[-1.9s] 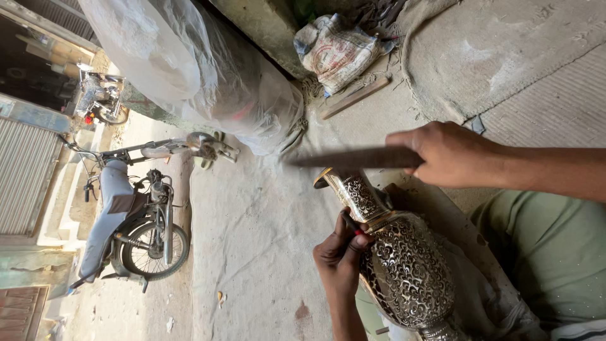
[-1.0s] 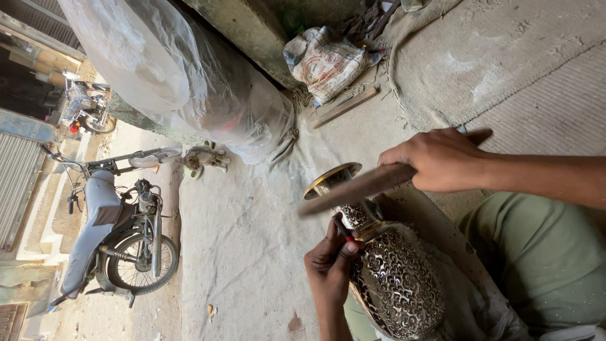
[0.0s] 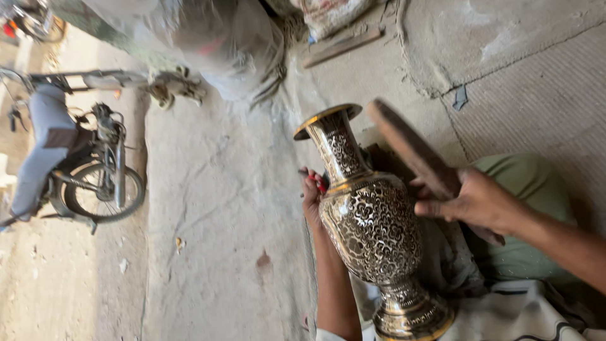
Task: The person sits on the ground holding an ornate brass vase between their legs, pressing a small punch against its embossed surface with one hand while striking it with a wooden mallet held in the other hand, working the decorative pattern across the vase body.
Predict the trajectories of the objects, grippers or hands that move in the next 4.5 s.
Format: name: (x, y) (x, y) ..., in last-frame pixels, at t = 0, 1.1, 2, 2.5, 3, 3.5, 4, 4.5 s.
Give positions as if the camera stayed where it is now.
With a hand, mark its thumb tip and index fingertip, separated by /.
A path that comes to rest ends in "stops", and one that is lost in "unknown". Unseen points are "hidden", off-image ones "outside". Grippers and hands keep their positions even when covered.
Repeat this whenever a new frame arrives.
long wooden mallet stick: (432, 170) (503, 167) (432, 179) (409, 169) (420, 183) (424, 178) (407, 162) (407, 180)
small metal punch with red band: (313, 177) (354, 227) (372, 233) (370, 229) stops
left hand: (305, 180)/(302, 168) (365, 239)/(343, 211) (367, 236)/(367, 219) (371, 237)/(364, 213) (369, 235)/(368, 217) (372, 238)/(366, 214) (368, 236)/(366, 215) (361, 240)/(364, 215)
right hand: (415, 212)/(419, 192) (464, 220)/(478, 183) (460, 165)/(427, 164) (450, 173)/(431, 159) (457, 168)/(442, 175) (453, 164)/(434, 170) (447, 181)/(431, 158) (459, 171)/(440, 172)

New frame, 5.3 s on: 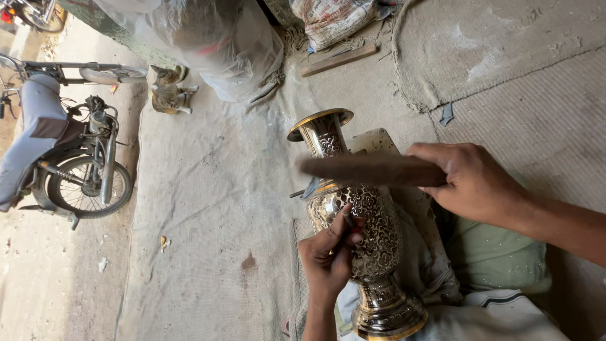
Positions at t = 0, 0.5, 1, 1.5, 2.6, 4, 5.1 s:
long wooden mallet stick: (398, 171) (393, 174) (404, 122) (393, 140) (357, 159) (368, 181) (436, 189)
small metal punch with red band: (350, 224) (353, 219) (348, 217) (342, 216) (341, 217) (340, 217) (302, 211)
left hand: (355, 232)/(351, 207) (348, 239)/(352, 203) (346, 232)/(344, 198) (343, 227)/(335, 198) (344, 226)/(333, 201) (342, 225)/(346, 213) (315, 224)/(300, 195)
right hand: (425, 184)/(411, 167) (428, 182)/(407, 165) (404, 177)/(393, 158) (411, 161)/(400, 135) (401, 167)/(378, 155) (408, 172)/(383, 170) (440, 212)/(453, 195)

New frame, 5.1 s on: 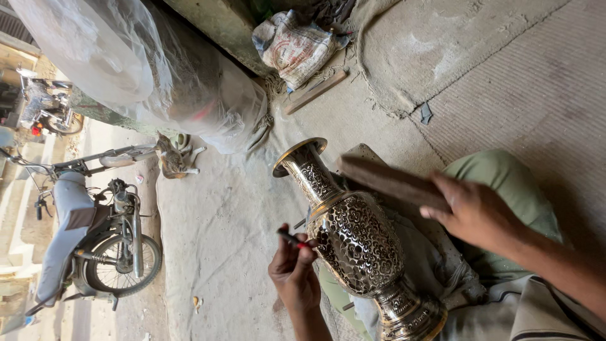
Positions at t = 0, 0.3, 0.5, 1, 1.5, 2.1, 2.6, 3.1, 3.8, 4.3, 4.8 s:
long wooden mallet stick: (412, 189) (426, 219) (422, 219) (429, 203) (432, 232) (435, 234) (436, 224) (429, 229) (436, 221) (428, 217) (470, 179)
small metal punch with red band: (294, 240) (347, 230) (358, 236) (361, 241) (361, 246) (360, 244) (361, 243) (359, 241) (362, 239) (363, 239) (368, 229)
left hand: (307, 248)/(289, 225) (355, 245)/(346, 212) (359, 248)/(361, 221) (364, 250)/(367, 227) (364, 250)/(369, 230) (361, 248)/(368, 237) (361, 250)/(369, 233) (359, 246)/(367, 233) (361, 244)/(372, 230) (361, 243)/(369, 218) (366, 241)/(373, 214)
right hand: (421, 209)/(429, 190) (453, 245)/(450, 208) (453, 243)/(443, 207) (439, 225)/(441, 211) (455, 241)/(443, 219) (458, 247)/(439, 216) (452, 242)/(449, 216) (461, 247)/(447, 215) (455, 239)/(453, 214) (450, 225)/(442, 208) (453, 218)/(448, 198)

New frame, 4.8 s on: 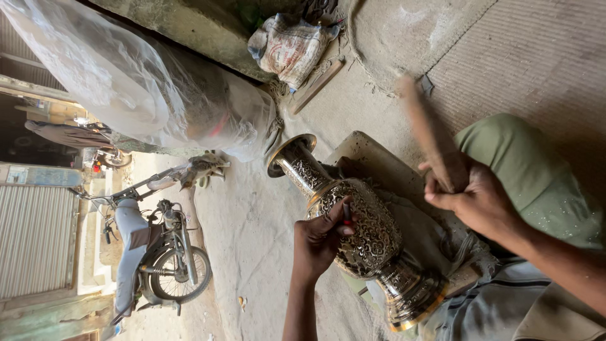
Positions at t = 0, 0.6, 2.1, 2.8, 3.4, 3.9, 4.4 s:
long wooden mallet stick: (440, 152) (446, 146) (416, 198) (410, 199) (419, 201) (428, 185) (396, 200)
small metal punch with red band: (347, 216) (351, 214) (352, 216) (351, 217) (351, 222) (330, 226) (321, 253)
left hand: (348, 228)/(348, 201) (352, 223)/(354, 198) (353, 219)/(358, 207) (353, 226)/(356, 204) (352, 229)/(357, 209) (332, 232)/(328, 217) (336, 256)/(303, 247)
right hand: (429, 193)/(422, 175) (431, 188)/(425, 167) (436, 202)/(418, 188) (438, 210)/(422, 184) (456, 213)/(437, 190) (443, 221)/(444, 208) (433, 208)/(400, 183)

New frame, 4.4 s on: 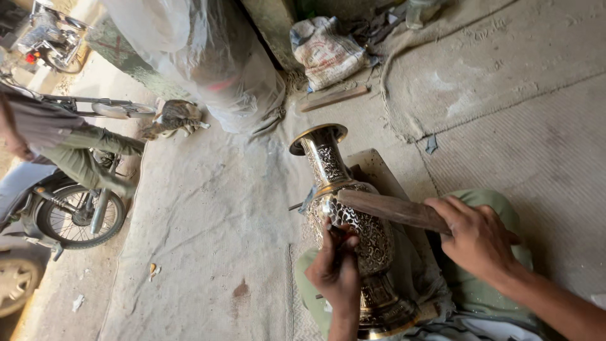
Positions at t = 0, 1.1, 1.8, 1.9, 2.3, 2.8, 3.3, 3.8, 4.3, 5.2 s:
long wooden mallet stick: (417, 215) (354, 174) (370, 180) (347, 178) (346, 184) (335, 183) (378, 179) (387, 169) (366, 174) (354, 181)
small metal punch with red band: (339, 232) (335, 232) (331, 234) (333, 233) (333, 232) (333, 231) (341, 229) (319, 232) (332, 230) (333, 227)
left hand: (349, 242)/(327, 219) (338, 243)/(327, 221) (337, 243)/(317, 220) (336, 245)/(318, 220) (340, 242)/(326, 221) (341, 238)/(329, 219) (346, 236)/(331, 214) (336, 236)/(305, 215) (340, 236)/(321, 214) (339, 231)/(328, 214)
right hand: (448, 234)/(430, 201) (398, 165)/(368, 167) (384, 162)/(371, 167) (398, 180)/(364, 169) (385, 176)/(352, 176) (381, 172)/(362, 178) (397, 164)/(383, 163) (422, 169)/(390, 155) (371, 157)/(358, 164) (372, 159)/(360, 178)

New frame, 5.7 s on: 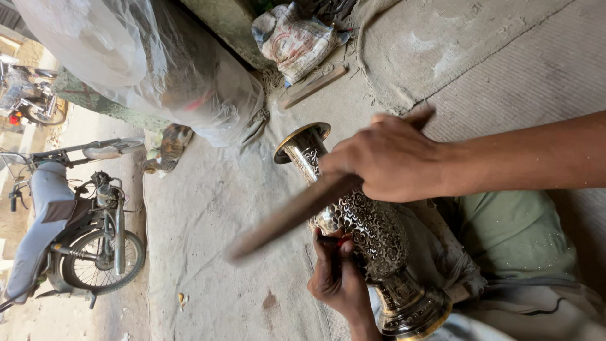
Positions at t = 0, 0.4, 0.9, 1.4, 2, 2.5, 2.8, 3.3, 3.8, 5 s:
long wooden mallet stick: (329, 188) (330, 190) (307, 195) (337, 194) (332, 198) (371, 170) (325, 181) (369, 169) (327, 161) (366, 169)
small metal punch with red band: (332, 241) (330, 242) (330, 241) (329, 242) (331, 242) (329, 234) (329, 238) (336, 231) (335, 230) (332, 227)
left hand: (345, 243)/(320, 229) (342, 244)/(320, 231) (343, 242)/(327, 231) (339, 245)/(327, 232) (341, 245)/(329, 232) (342, 238)/(323, 221) (341, 242)/(324, 229) (344, 236)/(335, 224) (346, 235)/(329, 216) (345, 234)/(331, 218)
right hand: (364, 165)/(347, 182) (352, 167)/(342, 182) (362, 175)/(338, 178) (353, 179)/(346, 187) (357, 173)/(339, 184) (399, 163)/(368, 165) (373, 173)/(338, 173) (383, 157)/(360, 155) (379, 163)/(347, 147) (390, 156)/(375, 164)

